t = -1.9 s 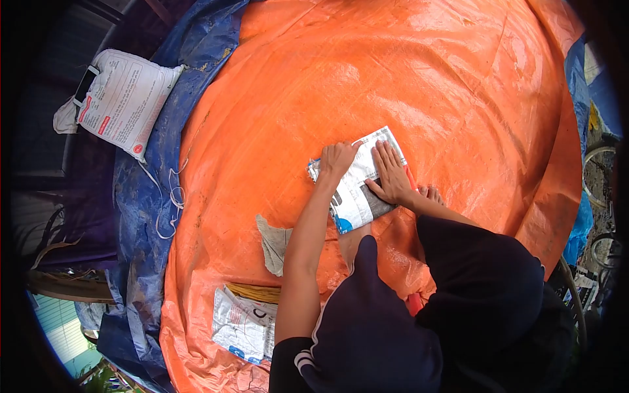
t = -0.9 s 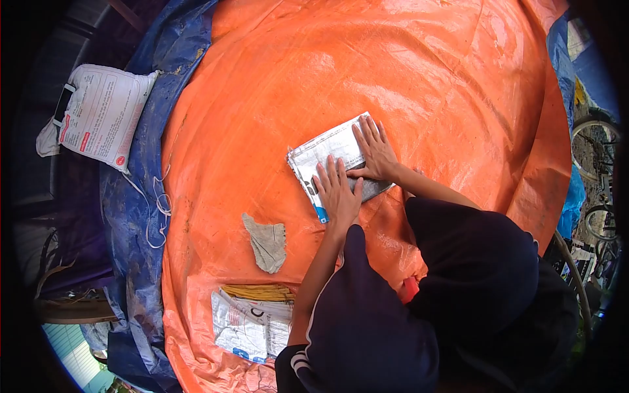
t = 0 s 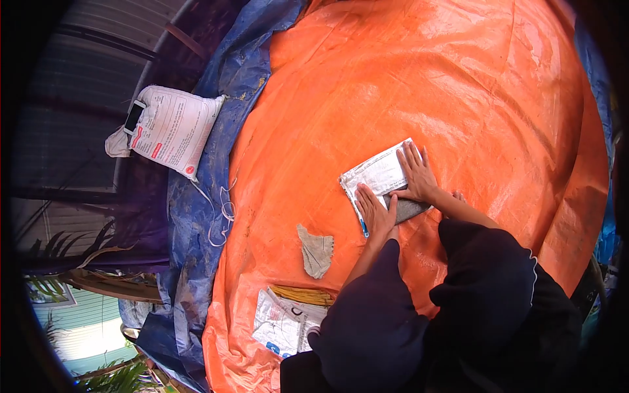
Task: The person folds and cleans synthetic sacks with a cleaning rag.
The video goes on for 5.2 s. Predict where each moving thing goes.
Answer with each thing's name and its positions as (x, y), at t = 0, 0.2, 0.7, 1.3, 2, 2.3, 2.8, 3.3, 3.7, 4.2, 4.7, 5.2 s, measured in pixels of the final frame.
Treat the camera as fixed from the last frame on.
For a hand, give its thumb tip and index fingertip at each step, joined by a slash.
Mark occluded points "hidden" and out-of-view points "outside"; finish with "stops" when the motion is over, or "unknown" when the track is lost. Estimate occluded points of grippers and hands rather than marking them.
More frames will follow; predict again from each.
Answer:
white printed woven sack: (386, 184) (386, 185) (387, 187) (393, 196) (398, 195) (469, 145) (512, 146) (529, 167) (556, 173) (533, 188) (536, 189) (542, 192)

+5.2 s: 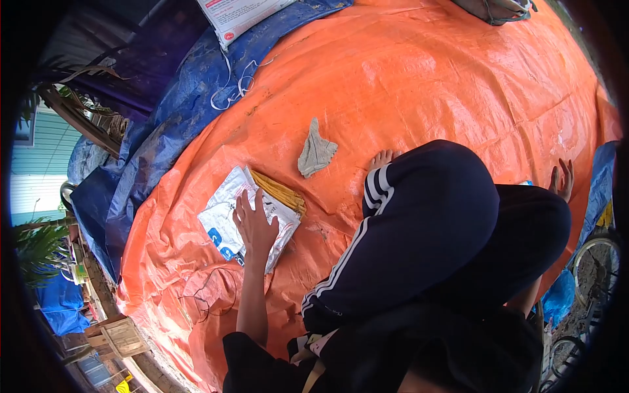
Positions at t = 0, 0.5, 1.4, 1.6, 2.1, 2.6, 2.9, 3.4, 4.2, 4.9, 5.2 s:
white printed woven sack: (246, 220) (209, 152) (476, 81) (492, 102) (488, 108) (485, 125) (478, 135) (470, 137) (477, 121) (484, 121) (483, 119)
left hand: (273, 218)/(259, 190) (207, 182)/(198, 163) (458, 57)/(445, 48) (446, 70)/(420, 49) (497, 121)/(480, 74) (484, 125)/(478, 99) (472, 112)/(466, 102) (457, 112)/(441, 95) (441, 115)/(427, 80) (432, 111)/(424, 108) (432, 106)/(422, 101)
right hand: (558, 167)/(564, 160) (581, 184)/(558, 170) (508, 96)/(501, 82) (499, 91)/(493, 82) (485, 78)/(488, 83) (482, 92)/(493, 98) (483, 102)/(492, 107) (480, 96)/(484, 98) (492, 62)/(492, 63) (500, 74)/(498, 74) (503, 77)/(504, 74)

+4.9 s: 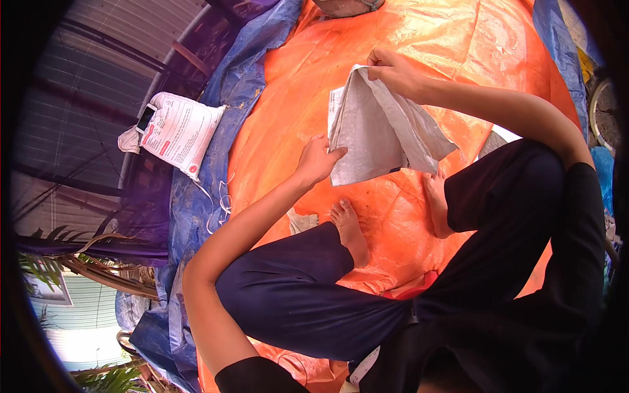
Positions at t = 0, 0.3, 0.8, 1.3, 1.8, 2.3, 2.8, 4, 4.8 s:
white printed woven sack: (381, 128) (380, 124) (378, 112) (365, 111) (372, 131) (338, 95) (336, 78) (362, 68) (328, 64)
left hand: (345, 150)/(342, 150) (341, 147)/(336, 146) (335, 128)/(319, 138) (303, 91)/(275, 114) (330, 77)/(309, 85) (278, 83)/(239, 71) (253, 80)/(237, 82) (291, 161)/(284, 153) (164, 117)/(161, 114)
right hand: (368, 73)/(370, 72) (373, 72)/(373, 68) (367, 49)/(379, 51) (370, 44)/(369, 21) (333, 83)/(311, 66) (313, 22)/(316, 5) outside outside outside

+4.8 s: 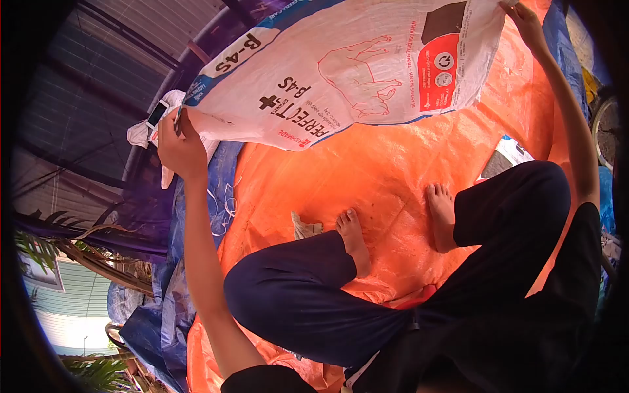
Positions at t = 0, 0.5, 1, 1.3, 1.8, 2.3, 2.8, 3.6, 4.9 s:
white printed woven sack: (346, 77) (394, 161) (385, 159) (393, 149) (390, 154) stops
grey-green cleaning rag: (306, 228) (306, 228) (306, 228) (306, 228) (306, 228) (306, 228) (306, 228) (323, 181) (361, 180)
left hand: (185, 111)/(182, 108) (343, 245)/(339, 226) (346, 235)/(343, 213) (346, 235)/(342, 213) (343, 226)/(341, 208) (351, 225)/(346, 207) (322, 238)/(309, 230) (326, 194)/(316, 185) (378, 186)/(366, 173)
right hand: (503, 3)/(503, 7) (510, 171)/(506, 155) (480, 89)/(468, 81) (491, 93)/(479, 82) (496, 140)/(497, 137) (454, 173)/(458, 147) (398, 210)/(393, 183) (411, 198)/(414, 175) (412, 193)/(413, 173)

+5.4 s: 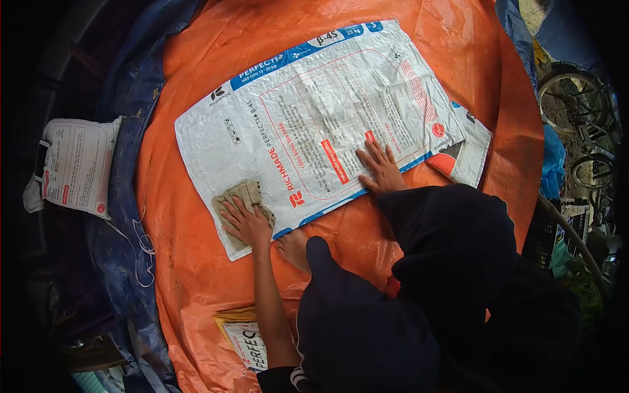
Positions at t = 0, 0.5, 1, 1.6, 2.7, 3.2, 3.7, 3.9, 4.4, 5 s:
grey-green cleaning rag: (242, 212) (342, 175) (256, 174) (301, 154) (232, 199) (229, 198) (226, 197) (306, 174) (246, 191) (324, 173)
left hand: (255, 206)/(233, 197) (357, 186)/(353, 159) (266, 167)/(247, 156) (319, 155)/(305, 137) (246, 191)/(226, 182) unknown

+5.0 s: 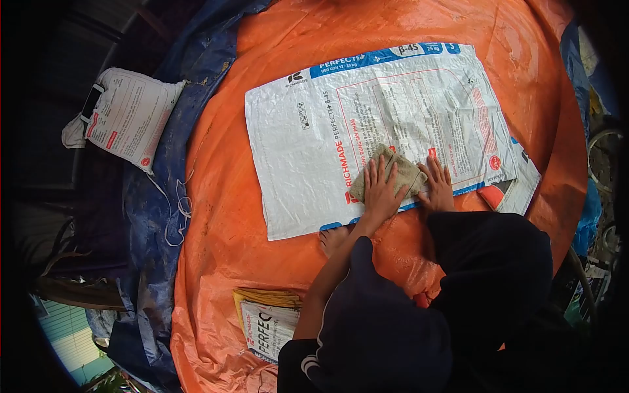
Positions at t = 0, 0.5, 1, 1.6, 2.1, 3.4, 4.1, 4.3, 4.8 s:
grey-green cleaning rag: (388, 178) (313, 189) (309, 197) (382, 185) (338, 195) (321, 176) (387, 174) (363, 154) (271, 169)
left hand: (405, 184)/(394, 161) (324, 186)/(305, 171) (342, 194)/(320, 180) (404, 200)/(391, 169) (352, 207)/(340, 185) (333, 189)/(324, 166) (402, 185)/(402, 160) (378, 162)/(371, 139) (282, 170)/(271, 156)

